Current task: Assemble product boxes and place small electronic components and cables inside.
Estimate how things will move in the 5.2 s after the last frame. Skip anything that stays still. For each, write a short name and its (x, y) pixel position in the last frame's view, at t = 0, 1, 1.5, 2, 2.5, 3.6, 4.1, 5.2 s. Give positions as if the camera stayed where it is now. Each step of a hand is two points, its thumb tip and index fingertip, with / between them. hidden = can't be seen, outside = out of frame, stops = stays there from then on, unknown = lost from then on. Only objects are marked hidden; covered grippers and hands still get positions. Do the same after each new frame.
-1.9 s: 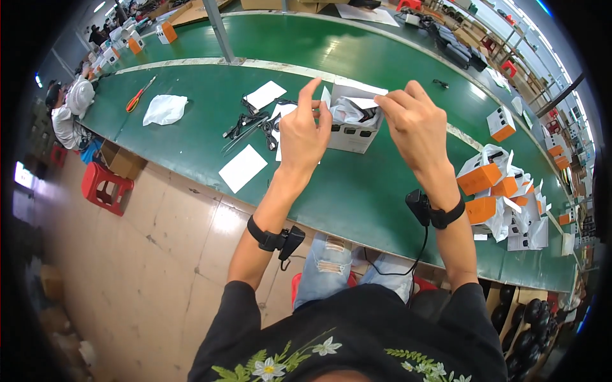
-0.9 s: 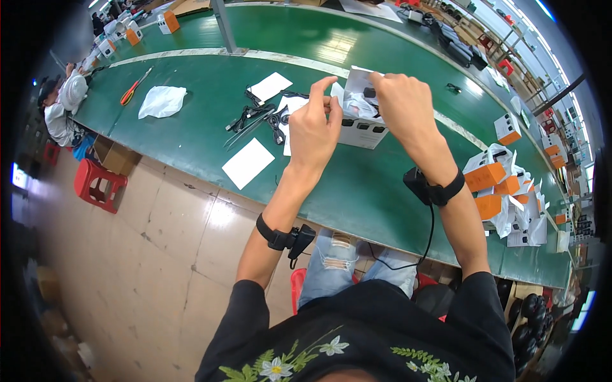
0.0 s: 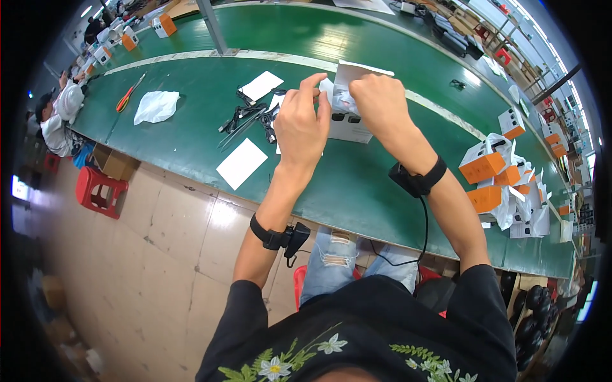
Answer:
white and orange product box: (352, 107) (364, 97) (367, 105) (364, 112) (359, 109) (367, 118) (370, 122) (485, 90)
coiled black cable: (458, 84) hidden hidden (369, 93) (352, 104) hidden hidden hidden
left hand: (324, 94)/(325, 76) (350, 134)/(330, 84) (351, 140)/(331, 95) (352, 130)/(333, 88) (356, 125)/(344, 91) (337, 119)/(365, 103) (355, 121)/(369, 104) (476, 86)/(474, 74)
right hand: (364, 102)/(364, 98) (466, 90)/(468, 90) (479, 99)/(481, 100) (384, 108)/(383, 103) (378, 118)/(374, 112) (382, 130)/(389, 106) (375, 127)/(374, 107) (486, 260)/(492, 250)

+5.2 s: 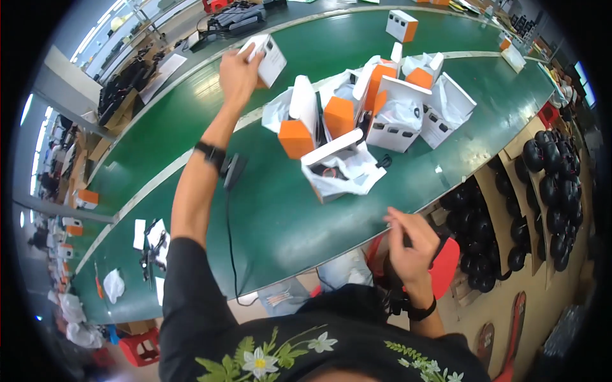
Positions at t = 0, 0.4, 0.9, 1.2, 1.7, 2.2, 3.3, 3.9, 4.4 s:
white and orange product box: (265, 59) (298, 49) (297, 61) stops
white and orange product box: (294, 121) (294, 121) (306, 122) (231, 155) (216, 234) stops
white instruction booklet: hidden hidden hidden (175, 262) (175, 262) (212, 314) (216, 286) (186, 245) (190, 263)
left hand: (264, 61)/(255, 51) (301, 55)/(299, 34) (303, 154)/(300, 84) (258, 179)/(218, 133) (219, 274)/(185, 261) (217, 311)/(210, 309) (231, 279)/(218, 266) (210, 256)/(211, 242) (211, 260)/(213, 252)
right hand: (391, 228)/(386, 215) (386, 213)/(385, 200) (363, 231)/(368, 227) (390, 177)/(397, 169) (261, 262)/(266, 257) (250, 283)/(248, 278) (257, 261)/(223, 261) (213, 229)/(201, 227) (222, 243)/(205, 243)

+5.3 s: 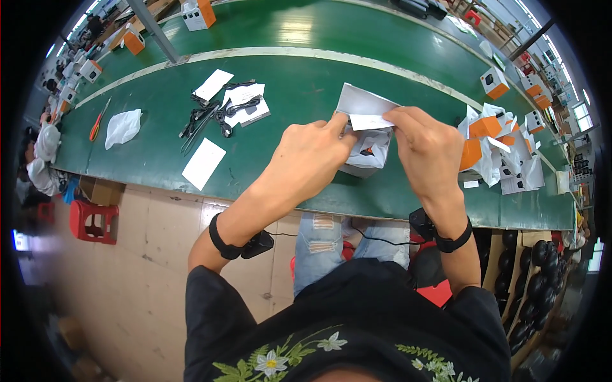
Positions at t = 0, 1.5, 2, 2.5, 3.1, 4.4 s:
white and orange product box: (366, 134) (360, 135) (368, 134) (376, 132) (371, 127) (402, 44)
coiled black cable: (246, 103) (243, 104) (373, 158) (371, 123) (351, 115) hidden
left hand: (332, 156)/(346, 138) (239, 110)/(238, 104) (350, 172)/(359, 160) (349, 125)/(365, 113) (347, 98)/(307, 45) (307, 140)/(304, 102)
right hand: (401, 126)/(391, 117) (406, 126)/(402, 116) (388, 172)/(408, 136) (382, 150)/(393, 123) (381, 155)/(378, 140) (406, 47)/(422, 39)

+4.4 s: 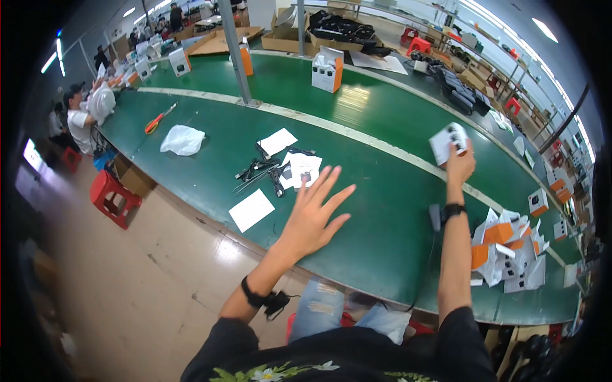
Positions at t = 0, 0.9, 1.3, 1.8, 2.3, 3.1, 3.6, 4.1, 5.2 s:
white and orange product box: (448, 144) (492, 156) stops
white and orange product box: (327, 70) (348, 75) (352, 116) (371, 186) (405, 202) (395, 212) stops
white instruction booklet: (305, 172) (337, 178) (291, 146) (335, 178) (431, 252) (403, 199) (405, 190) (397, 194) hidden
left hand: (349, 221)/(356, 189) (318, 183)/(328, 170) (291, 155)/(294, 158) (339, 191)/(335, 188) (405, 261)/(418, 239) (380, 187)/(383, 173) (379, 193)/(387, 180) (378, 223)/(382, 209) (292, 168)/(293, 159)
right hand: (451, 147)/(466, 140) (349, 87)/(371, 76) (363, 137)/(374, 122) (371, 218)/(389, 188) (447, 262)/(449, 252) (423, 206)/(420, 200) (422, 196)/(421, 192) (413, 198)/(412, 198) (434, 216)/(433, 210)

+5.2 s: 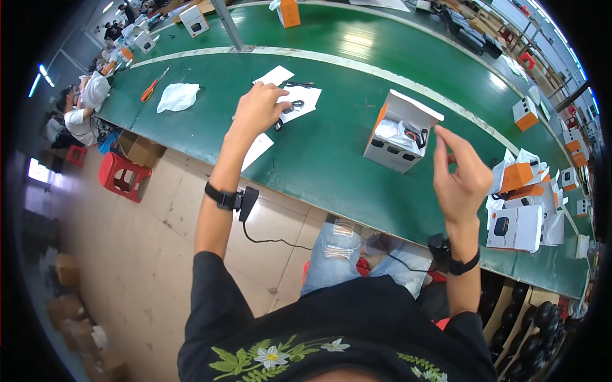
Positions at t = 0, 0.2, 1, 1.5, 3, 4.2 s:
white and orange product box: (400, 135) (400, 135) (400, 130) (389, 131) (510, 100) (510, 100)
white and orange product box: (286, 11) (286, 11) (286, 11) (286, 11) (286, 11) (424, 155)
white instruction booklet: (302, 100) (302, 100) (302, 100) (302, 100) (302, 100) (312, 122)
coiled black cable: (294, 105) (290, 103) (414, 132) (399, 124) hidden hidden
left hand: (287, 104)/(287, 96) (288, 103)/(290, 97) (387, 128)/(397, 121) (390, 125)/(380, 71) (275, 150)/(265, 129) (321, 133)/(308, 93)
right hand: (443, 138)/(441, 131) (447, 173)/(447, 163) (414, 145)/(431, 130) (412, 150)/(414, 138) (462, 48)/(487, 44) (432, 184)/(450, 148)

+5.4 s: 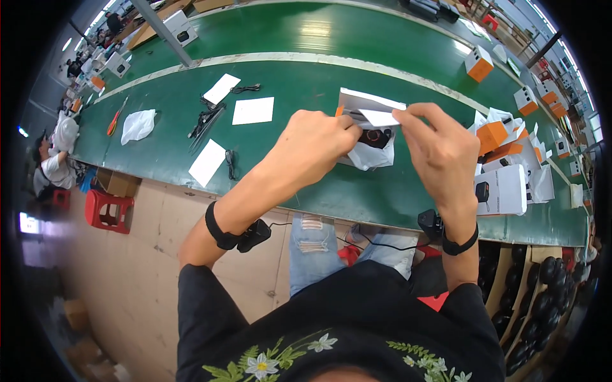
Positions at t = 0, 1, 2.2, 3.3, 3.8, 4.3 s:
white and orange product box: (368, 131) (339, 133) (381, 127) (384, 124) (385, 121) (377, 132)
coiled black cable: (230, 164) (230, 164) (379, 123) (368, 121) (369, 120) hidden
left hand: (339, 147)/(348, 133) (264, 136)/(267, 124) (355, 121)/(361, 112) (355, 121)/(367, 112) (372, 134)/(373, 117) (353, 149)/(368, 126)
right hand: (408, 128)/(402, 116) (378, 123)/(378, 123) (372, 157)/(398, 106) (384, 150)/(380, 120) (382, 146)/(381, 124) (388, 137)/(391, 122)

